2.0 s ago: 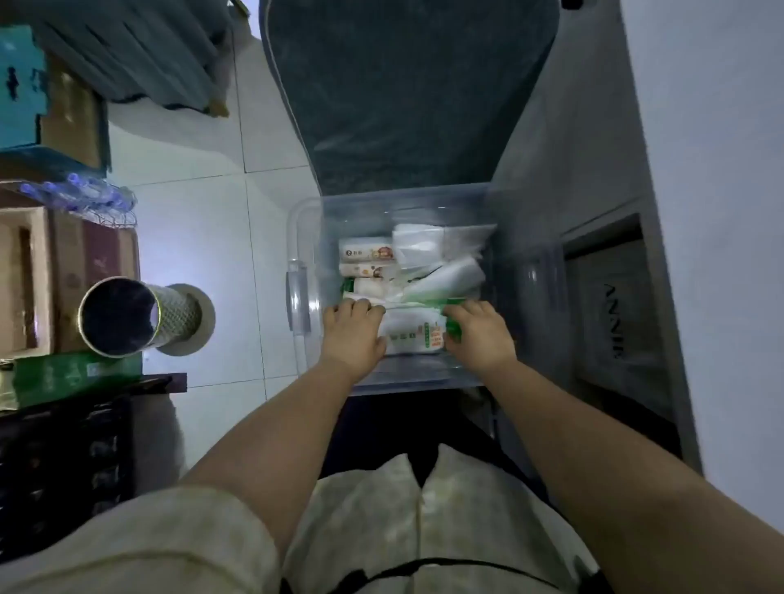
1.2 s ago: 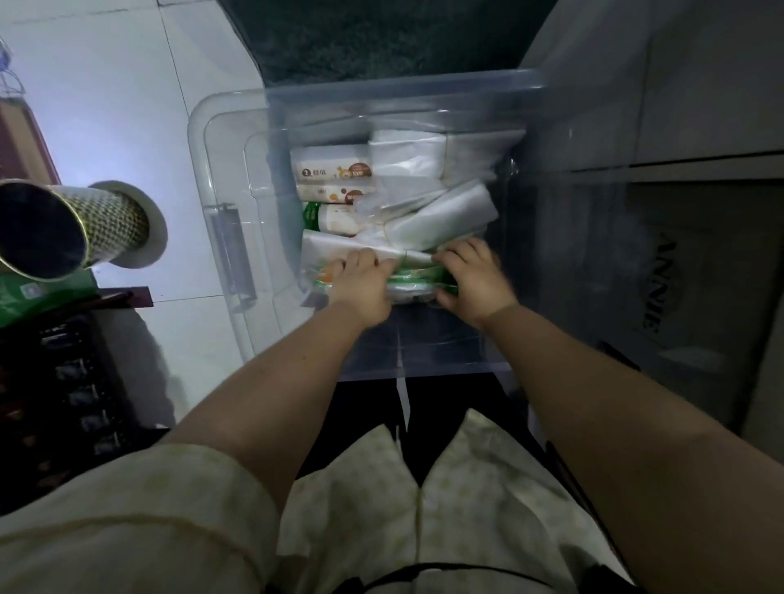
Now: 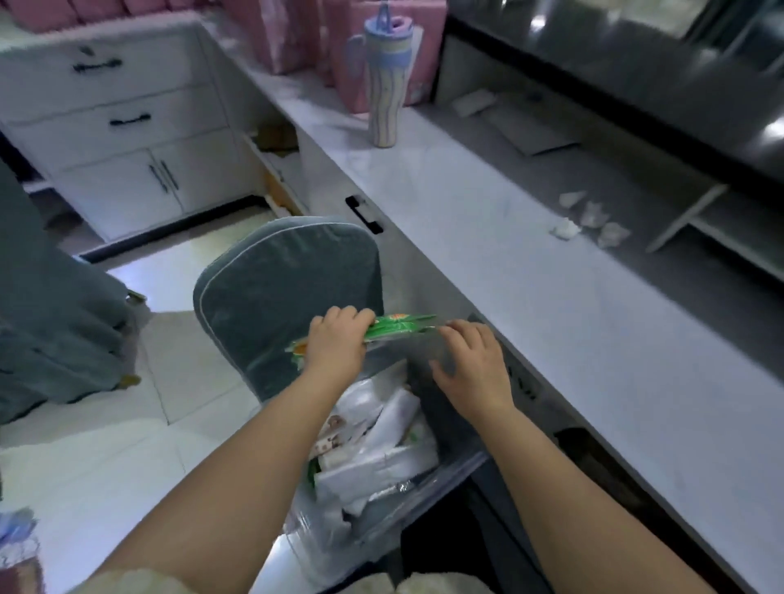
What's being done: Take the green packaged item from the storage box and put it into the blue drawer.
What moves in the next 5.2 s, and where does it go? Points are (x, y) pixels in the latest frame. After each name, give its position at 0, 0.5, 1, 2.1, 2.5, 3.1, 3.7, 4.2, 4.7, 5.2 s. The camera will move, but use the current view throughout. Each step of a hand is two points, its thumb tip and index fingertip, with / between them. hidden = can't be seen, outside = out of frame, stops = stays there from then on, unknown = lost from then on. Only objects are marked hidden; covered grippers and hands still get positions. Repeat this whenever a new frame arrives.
green and white packet: (371, 331) (782, 471) hidden hidden hidden hidden hidden hidden hidden hidden
left hand: (359, 341)/(369, 320) (675, 434)/(726, 428) unknown
right hand: (438, 367)/(441, 334) outside unknown

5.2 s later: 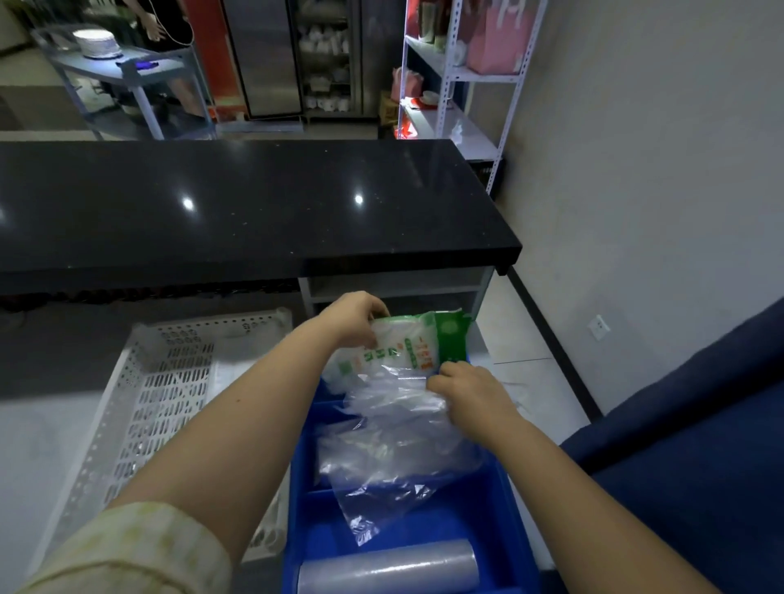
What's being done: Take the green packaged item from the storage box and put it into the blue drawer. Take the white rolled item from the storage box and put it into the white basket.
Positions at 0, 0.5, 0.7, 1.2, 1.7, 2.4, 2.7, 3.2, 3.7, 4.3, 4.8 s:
green and white packet: (398, 345) (375, 325) stops
crumpled clear plastic bag: (402, 392) (383, 367) (379, 364) (386, 382) (385, 400) (381, 362) (351, 365) stops
left hand: (374, 346)/(390, 322) (365, 319)/(370, 292) (376, 356)/(377, 340) (372, 380)/(376, 375) (368, 399)/(364, 407) (362, 358)/(363, 365) (325, 340)/(324, 329) outside unknown
right hand: (449, 403)/(429, 387) (435, 371)/(412, 360) (397, 375)/(381, 361) (410, 387)/(400, 386) (401, 388)/(407, 404) (395, 352)/(395, 358) (343, 335)/(334, 324) (24, 524)/outside outside outside outside

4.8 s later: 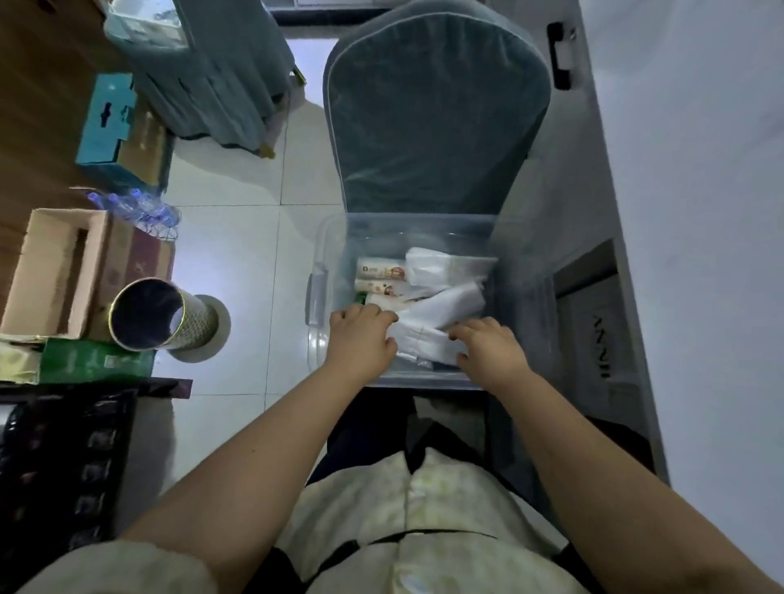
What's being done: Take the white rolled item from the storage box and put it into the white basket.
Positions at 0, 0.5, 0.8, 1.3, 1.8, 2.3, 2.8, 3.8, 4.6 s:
long rolled bundle of white bags: (423, 321) (423, 321) (419, 322) (421, 342) (427, 308) (413, 222) (494, 297) hidden hidden
left hand: (391, 336)/(393, 314) (401, 335)/(407, 309) (407, 337)/(409, 303) (412, 352)/(423, 332) (423, 316)/(435, 298) (404, 229)/(423, 208) (484, 297)/(513, 291) unknown
right hand: (460, 353)/(450, 332) (443, 334)/(437, 315) (451, 337)/(444, 323) (463, 335)/(455, 325) (499, 294)/(487, 284) (519, 224)/(516, 206) (546, 407)/(566, 385) unknown

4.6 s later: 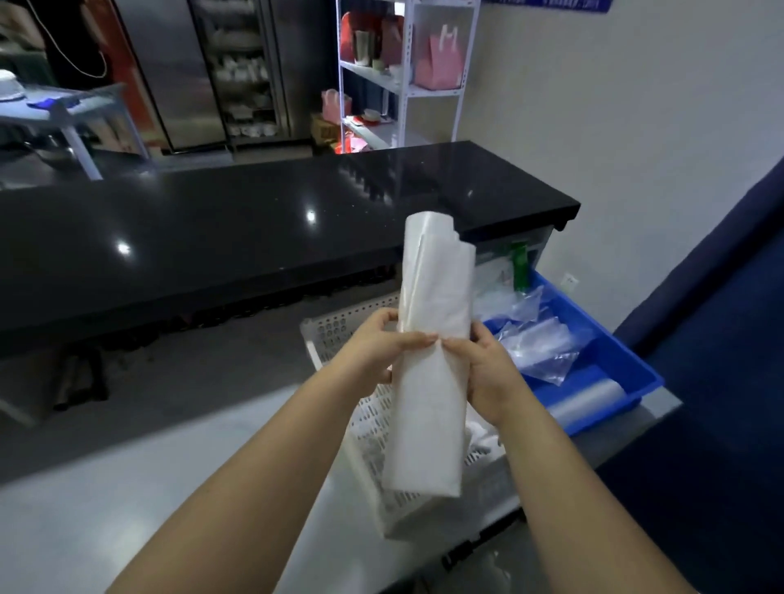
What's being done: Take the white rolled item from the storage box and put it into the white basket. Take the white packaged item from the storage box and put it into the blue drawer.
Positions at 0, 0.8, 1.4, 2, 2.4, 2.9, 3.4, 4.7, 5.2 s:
long rolled bundle of white bags: (432, 349) (380, 399) stops
left hand: (437, 336)/(416, 321) (357, 377)/(342, 380) (332, 401)/(320, 382) outside unknown
right hand: (437, 339)/(440, 320) (378, 376)/(375, 365) (365, 398)/(350, 374) outside unknown

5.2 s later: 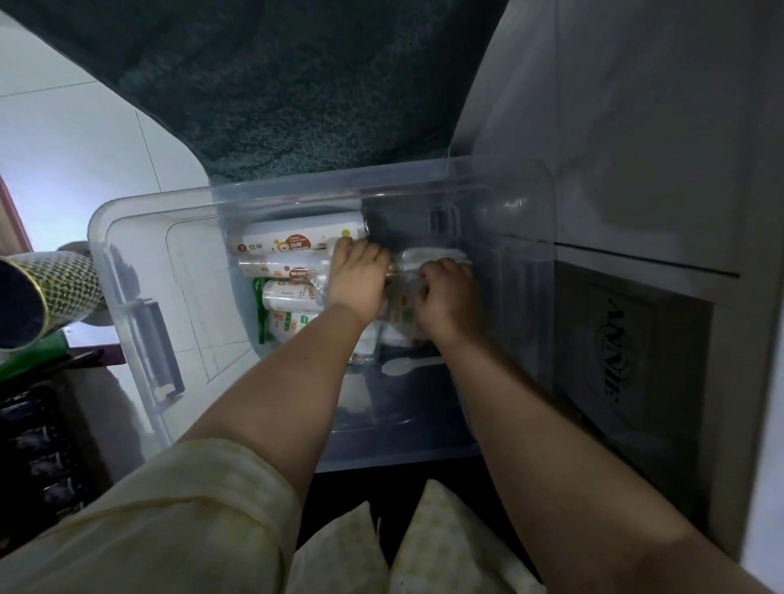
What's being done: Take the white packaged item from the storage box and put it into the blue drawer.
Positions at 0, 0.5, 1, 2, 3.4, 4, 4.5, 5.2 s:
short folded bundle of white bags: (394, 267) (380, 270) (306, 489) hidden outside outside outside outside
left hand: (373, 282)/(381, 257) (359, 273)/(369, 248) (282, 430)/(295, 388) unknown
right hand: (422, 289)/(421, 280) (415, 302)/(413, 275) (378, 573)/(361, 534) unknown

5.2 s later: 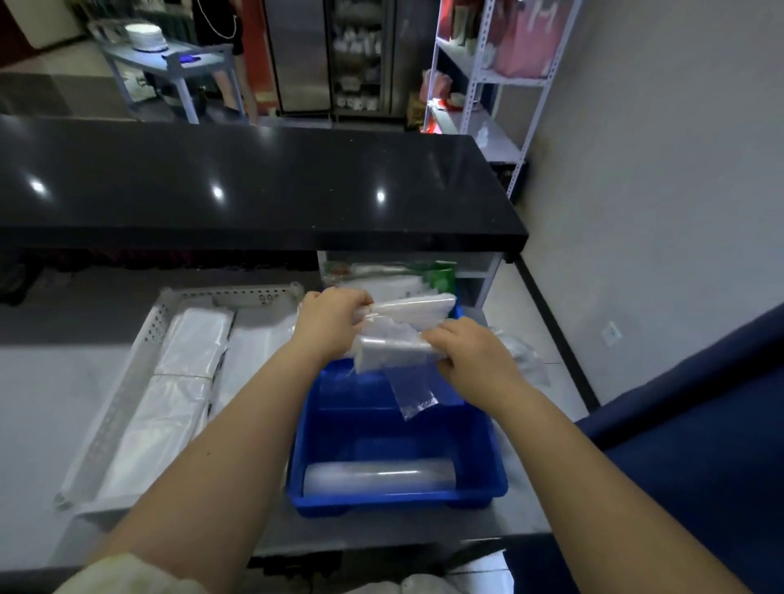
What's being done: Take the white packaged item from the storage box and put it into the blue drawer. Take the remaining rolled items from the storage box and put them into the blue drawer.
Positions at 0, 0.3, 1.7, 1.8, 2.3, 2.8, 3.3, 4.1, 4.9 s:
short folded bundle of white bags: (380, 314) (394, 332) (386, 350) (386, 350) (386, 350) (386, 350) hidden hidden hidden
folded stack of clear plastic bags: (423, 352) (477, 343) (381, 387) (381, 386) (385, 385) (387, 380) hidden hidden hidden
left hand: (356, 316)/(370, 301) (392, 333)/(395, 322) (362, 378)/(369, 362) (356, 373)/(365, 370) (358, 387)/(368, 386) (178, 416)/(180, 393) outside outside outside
right hand: (446, 361)/(428, 344) (491, 340)/(477, 333) (382, 392)/(370, 379) (394, 386)/(380, 375) (400, 391)/(390, 385) (241, 402)/(224, 387) outside outside outside

